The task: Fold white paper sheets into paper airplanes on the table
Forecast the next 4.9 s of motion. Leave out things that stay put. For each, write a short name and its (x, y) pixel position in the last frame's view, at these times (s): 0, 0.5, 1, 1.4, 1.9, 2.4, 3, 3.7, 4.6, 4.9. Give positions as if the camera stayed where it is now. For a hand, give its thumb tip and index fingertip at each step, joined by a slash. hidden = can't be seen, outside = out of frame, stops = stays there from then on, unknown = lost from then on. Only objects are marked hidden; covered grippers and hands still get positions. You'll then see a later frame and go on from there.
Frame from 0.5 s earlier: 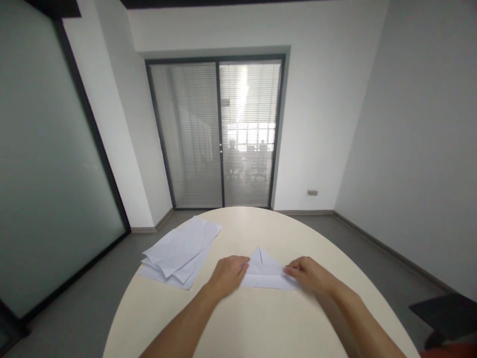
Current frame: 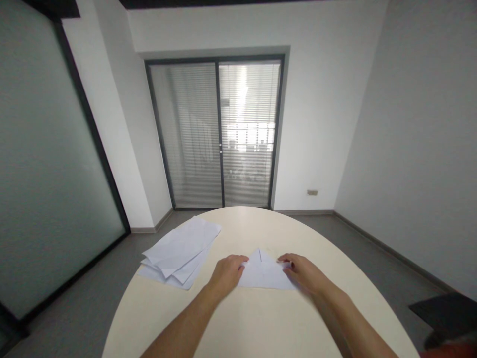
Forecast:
folded white paper sheet: (262, 272) (257, 271) (259, 270) (256, 270) (257, 270) (258, 280) (259, 279) (254, 262) (257, 262) (258, 262)
left hand: (241, 267)/(249, 260) (246, 268)/(253, 255) (255, 286)/(257, 263) (255, 284)/(257, 263) (255, 283)/(257, 265) (255, 289)/(262, 279) (255, 290)/(262, 277) (248, 272)/(247, 256) (249, 274)/(249, 258) (249, 275)/(251, 262)
right hand: (287, 268)/(279, 262) (258, 290)/(253, 264) (263, 278)/(268, 257) (258, 278)/(258, 260) (263, 275)/(258, 258) (260, 274)/(254, 263) (262, 273)/(259, 259) (265, 270)/(259, 258) (275, 264)/(274, 261) (277, 262)/(277, 259)

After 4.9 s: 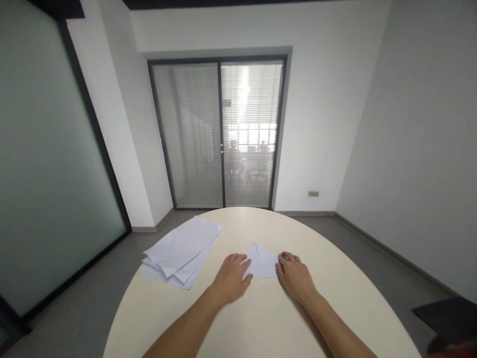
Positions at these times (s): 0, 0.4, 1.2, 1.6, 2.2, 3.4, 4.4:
left hand: (251, 276)/(252, 263) (250, 276)/(253, 263) (253, 283)/(258, 278) (248, 271)/(250, 257) (239, 252)/(240, 248) (251, 273)/(254, 275) (248, 268)/(255, 269)
right hand: (279, 263)/(278, 261) (277, 263)/(275, 261) (272, 268)/(273, 250) (276, 260)/(273, 248) (279, 256)/(273, 253) (264, 282)/(255, 270) (260, 284)/(251, 269)

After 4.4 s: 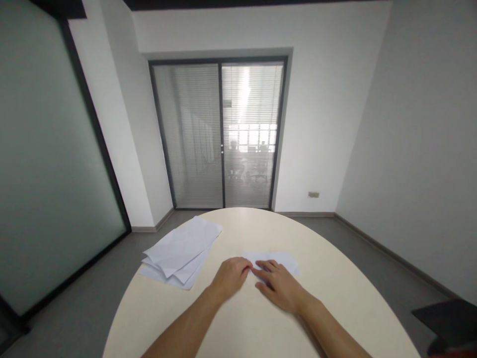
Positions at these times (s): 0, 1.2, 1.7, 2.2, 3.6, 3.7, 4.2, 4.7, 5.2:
folded white paper sheet: (263, 264) (252, 269) (249, 266) (250, 266) (252, 265) (254, 265) (258, 266) (261, 271) (261, 272)
left hand: (248, 269)/(254, 269) (246, 270)/(247, 259) (239, 264)/(237, 253) (239, 264)/(236, 253) (246, 270)/(238, 255) (246, 270)/(239, 255) (240, 263)/(241, 260) (236, 261)/(239, 261) (235, 264)/(235, 248)
right hand: (259, 285)/(250, 270) (260, 296)/(248, 274) (266, 281)/(258, 270) (272, 279)/(265, 284) (272, 272)/(269, 267) (274, 271)/(271, 262) (281, 266)/(281, 258) (283, 265)/(282, 262) (283, 266)/(284, 258)

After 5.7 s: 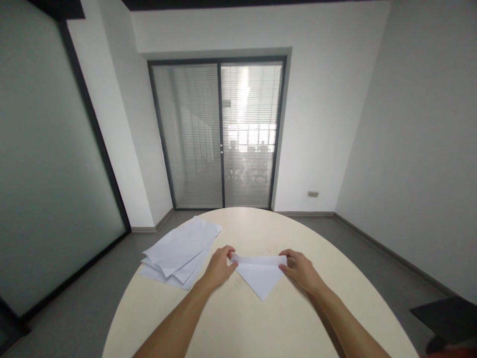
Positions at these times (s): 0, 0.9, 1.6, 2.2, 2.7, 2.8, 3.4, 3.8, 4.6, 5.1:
folded white paper sheet: (261, 273) (262, 277) (258, 275) (258, 271) (259, 272) (259, 272) (260, 269) (258, 266) (257, 261) (257, 259)
left hand: (234, 264)/(235, 253) (238, 271)/(240, 271) (238, 268)/(237, 270) (244, 275)/(245, 272) (244, 272)/(245, 273) (244, 272)/(245, 273) (244, 270)/(249, 272) (245, 271)/(247, 273) (240, 260)/(244, 260) (238, 265)/(243, 256)
right hand: (283, 265)/(280, 258) (289, 270)/(278, 269) (278, 279)/(274, 280) (262, 290)/(263, 260) (266, 289)/(263, 264) (267, 289)/(263, 265) (267, 291)/(263, 264) (264, 278)/(260, 267) (273, 265)/(270, 265) (275, 263)/(270, 256)

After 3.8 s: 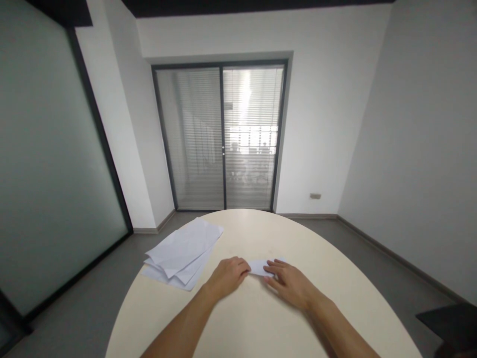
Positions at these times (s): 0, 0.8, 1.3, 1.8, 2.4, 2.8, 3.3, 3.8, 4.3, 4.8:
folded white paper sheet: (260, 267) (259, 263) (259, 261) (258, 263) (257, 263) (257, 264) (256, 263) (244, 258) stops
left hand: (247, 273)/(250, 274) (242, 261)/(246, 262) (241, 267)/(245, 258) (241, 268)/(243, 263) (249, 274)/(254, 272) (251, 279)/(257, 275) (248, 288)/(261, 282) (251, 283)/(259, 273) (253, 276)/(254, 277) (254, 277)/(254, 277)
right hand: (266, 279)/(263, 269) (275, 266)/(272, 267) (277, 265)/(272, 258) (278, 268)/(269, 264) (263, 280)/(260, 262) (263, 277)/(254, 270) (264, 275)/(259, 270) (261, 280)/(256, 274) (263, 278)/(256, 279) (261, 275)/(259, 280)

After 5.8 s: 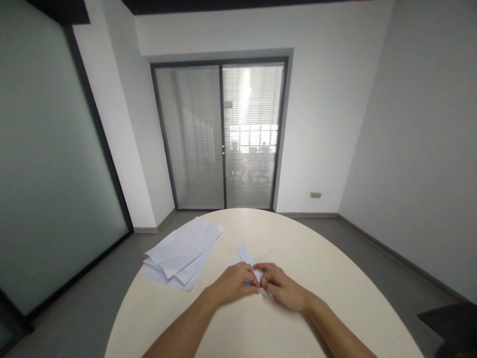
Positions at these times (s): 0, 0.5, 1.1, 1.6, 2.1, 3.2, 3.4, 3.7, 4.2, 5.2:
folded white paper sheet: (248, 266) (249, 266) (249, 266) (249, 266) (249, 265) (248, 264) (249, 264) (253, 264) (258, 265) (260, 262)
left hand: (259, 291)/(260, 290) (258, 288)/(259, 287) (256, 288)/(260, 282) (257, 288)/(262, 282) (257, 287)/(262, 283) (258, 288)/(259, 288) (258, 289)/(260, 286) (256, 284)/(258, 285) (255, 281)/(257, 281) (246, 272)/(248, 275)
right hand: (264, 286)/(264, 292) (264, 281)/(264, 290) (264, 278)/(264, 286) (265, 277)/(262, 278) (268, 286)/(262, 280) (264, 285)/(259, 280) (263, 283)/(260, 284) (266, 285)/(260, 284) (269, 292)/(261, 286) (281, 266)/(277, 261)

